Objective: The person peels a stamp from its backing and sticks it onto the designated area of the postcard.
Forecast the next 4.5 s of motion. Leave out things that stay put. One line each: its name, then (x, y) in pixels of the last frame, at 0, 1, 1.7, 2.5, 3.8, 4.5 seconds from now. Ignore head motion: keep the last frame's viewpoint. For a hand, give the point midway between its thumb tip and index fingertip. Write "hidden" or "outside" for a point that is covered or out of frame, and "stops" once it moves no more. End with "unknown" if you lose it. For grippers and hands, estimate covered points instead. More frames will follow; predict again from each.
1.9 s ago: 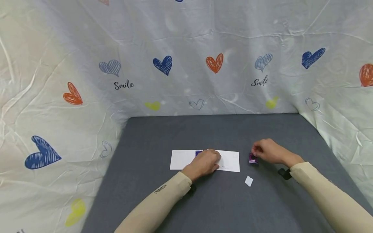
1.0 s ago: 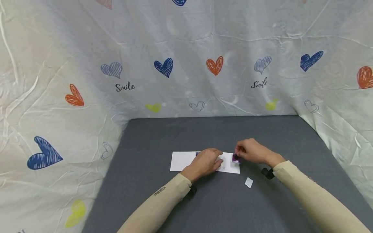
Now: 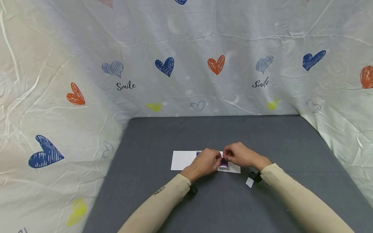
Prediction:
purple stamp: (224, 163) (221, 161) (219, 160) stops

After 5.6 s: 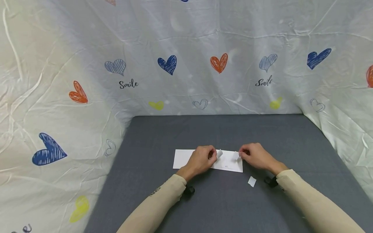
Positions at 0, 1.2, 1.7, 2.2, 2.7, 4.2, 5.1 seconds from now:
small white stamp backing paper: (237, 156) (259, 163) stops
right hand: (227, 153) (250, 159) (244, 153) (235, 151) (226, 150) (208, 153) (210, 152)

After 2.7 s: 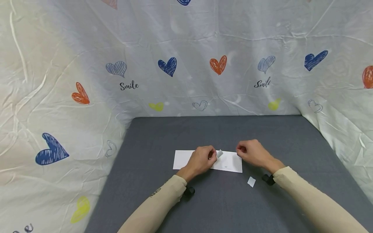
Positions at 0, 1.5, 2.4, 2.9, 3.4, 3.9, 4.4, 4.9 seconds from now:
purple stamp: (219, 154) (218, 155) (218, 156) (218, 156) (220, 156) (222, 154) (228, 152) (234, 154)
left hand: (204, 154) (205, 152) (203, 152) (203, 152) (204, 151) (206, 149) (212, 147) (218, 148)
right hand: (226, 151) (207, 154) (209, 153) (209, 153) (210, 152) (213, 150) (219, 148) (225, 149)

